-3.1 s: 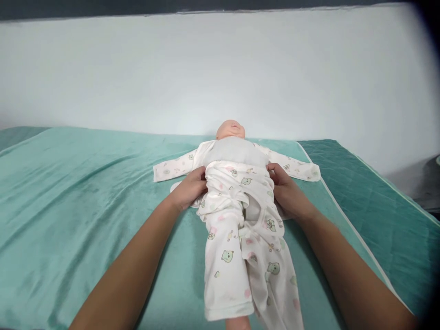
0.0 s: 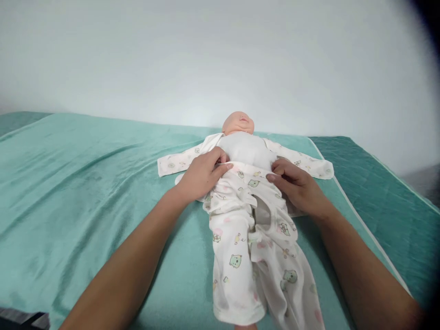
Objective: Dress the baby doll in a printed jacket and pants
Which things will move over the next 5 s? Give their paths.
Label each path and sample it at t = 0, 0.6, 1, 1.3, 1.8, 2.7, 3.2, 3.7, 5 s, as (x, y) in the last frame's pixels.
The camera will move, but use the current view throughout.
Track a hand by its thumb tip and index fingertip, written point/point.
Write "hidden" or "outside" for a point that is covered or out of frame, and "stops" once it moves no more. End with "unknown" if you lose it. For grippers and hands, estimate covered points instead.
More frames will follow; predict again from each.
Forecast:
baby doll: (240, 138) (240, 138) (240, 138) (240, 138) (240, 138) (240, 138) (246, 131) stops
left hand: (231, 164)/(223, 167) (227, 150)/(220, 155) (218, 161)/(214, 166) (213, 159)/(211, 159) (212, 162)/(212, 162) (218, 176)/(227, 167) (228, 178)/(231, 171) (230, 170)/(229, 163) (231, 170)/(230, 162)
right hand: (270, 176)/(280, 186) (271, 159)/(274, 164) (280, 161)/(281, 161) (273, 173)/(274, 168) (270, 173)/(264, 164) (269, 168)/(260, 158) (266, 174)/(259, 163) (264, 171)/(256, 165) (263, 174)/(257, 167)

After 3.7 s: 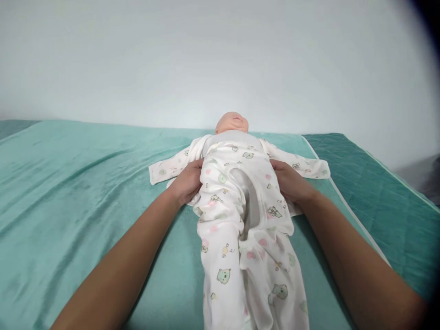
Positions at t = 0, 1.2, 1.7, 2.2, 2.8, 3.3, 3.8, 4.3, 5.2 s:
white printed baby pants: (236, 225) (234, 225) (229, 226) (230, 226) (232, 222) (229, 219) (234, 221) (231, 224) (234, 210)
right hand: (256, 173)/(249, 167) (256, 175)/(249, 168) (255, 176)/(250, 173) (257, 169)/(254, 174) (257, 166)/(253, 166) (260, 163)/(257, 156) (263, 159)/(259, 156) (248, 157)/(248, 154) (237, 134)/(246, 145)

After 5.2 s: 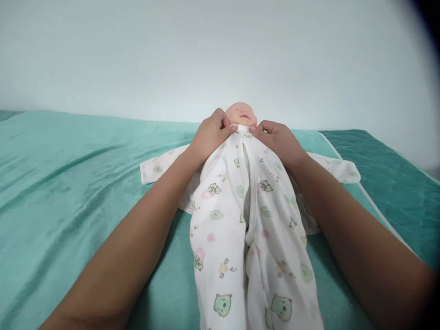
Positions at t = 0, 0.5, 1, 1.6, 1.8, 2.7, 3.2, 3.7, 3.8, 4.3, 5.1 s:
white printed baby pants: (244, 222) (245, 222) (244, 224) (254, 324) (254, 291) (245, 268) outside (243, 249) (239, 249) (242, 255) (242, 256)
white printed baby jacket: (179, 158) (179, 158) (179, 158) (179, 158) (179, 158) (179, 158) (179, 158) (179, 158) (179, 158) (179, 158) (296, 172)
left hand: (235, 128)/(228, 129) (234, 128)/(227, 130) (232, 130)/(235, 131) (207, 192)/(205, 163) (205, 192)/(203, 162) (198, 185)/(200, 164) (198, 184)/(200, 165) (197, 185)/(205, 171) (199, 187)/(205, 170) (227, 250)/(230, 229) (197, 227)/(205, 222)
right hand: (250, 128)/(259, 141) (253, 130)/(258, 139) (255, 131)/(260, 139) outside outside outside unknown

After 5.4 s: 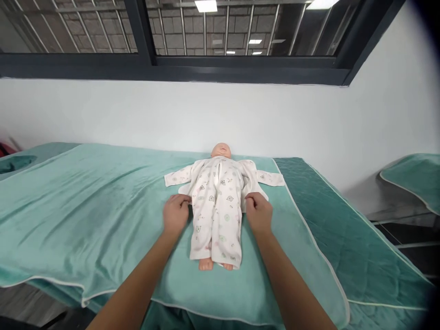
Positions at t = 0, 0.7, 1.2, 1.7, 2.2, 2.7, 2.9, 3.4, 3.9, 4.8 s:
white printed baby jacket: (247, 179) (247, 183) (230, 176) (226, 183) (220, 183) (221, 191) stops
left hand: (183, 202)/(190, 200) (176, 188)/(176, 190) (180, 189)/(180, 196) (181, 178)/(180, 187) (209, 181)/(214, 187) (218, 155)/(217, 157) (218, 150)/(217, 153) (220, 152)/(221, 157) stops
right hand: (253, 199)/(247, 200) (255, 198)/(260, 201) (221, 187)/(218, 191) (230, 163)/(229, 164) (226, 161)/(226, 159) (227, 159)/(225, 158) (226, 159)/(224, 157) (224, 161)/(222, 155) (224, 160)/(221, 156) (227, 158)/(226, 154)

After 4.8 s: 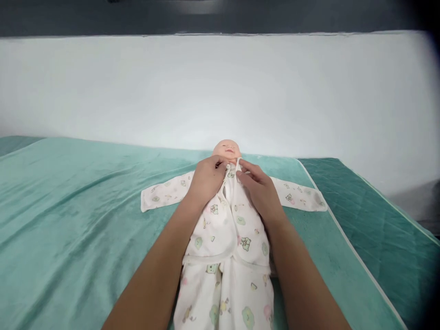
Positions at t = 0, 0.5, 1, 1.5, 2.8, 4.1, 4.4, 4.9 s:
left hand: (227, 163)/(232, 168) (225, 160)/(225, 164) (228, 162)/(229, 165) (233, 162)/(231, 169) (223, 165)/(233, 165) (222, 166)/(226, 166) (230, 175)/(228, 181) (228, 180)/(223, 185)
right hand: (240, 171)/(238, 161) (234, 173)/(232, 159) (234, 174)/(231, 164) (239, 170)/(231, 165) (241, 171)/(232, 171) (240, 177)/(237, 173) (248, 179)/(247, 185) (236, 179)/(242, 182)

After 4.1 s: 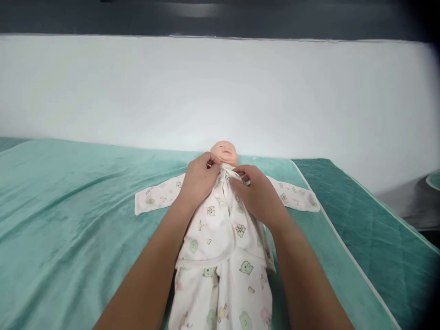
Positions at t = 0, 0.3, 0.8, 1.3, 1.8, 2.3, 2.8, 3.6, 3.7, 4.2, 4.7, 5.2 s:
left hand: (217, 167)/(221, 167) (225, 177)/(224, 182) (224, 181)/(219, 187) (218, 180)/(218, 182) (220, 180)/(222, 181) (222, 179)/(222, 181) (226, 182)/(223, 183) (225, 187)/(218, 180) (224, 187)/(218, 181) (225, 205)/(221, 210) (227, 209)/(224, 213) (229, 215)/(227, 208)
right hand: (236, 178)/(232, 175) (243, 180)/(243, 186) (232, 180)/(237, 183) (245, 183)/(241, 186) (239, 180)/(234, 187) (231, 180)/(229, 187) (223, 188)/(225, 187) (232, 210)/(233, 204) (231, 211)/(233, 206) (238, 217)/(245, 225) (233, 209)/(232, 209) (227, 223)/(231, 216)

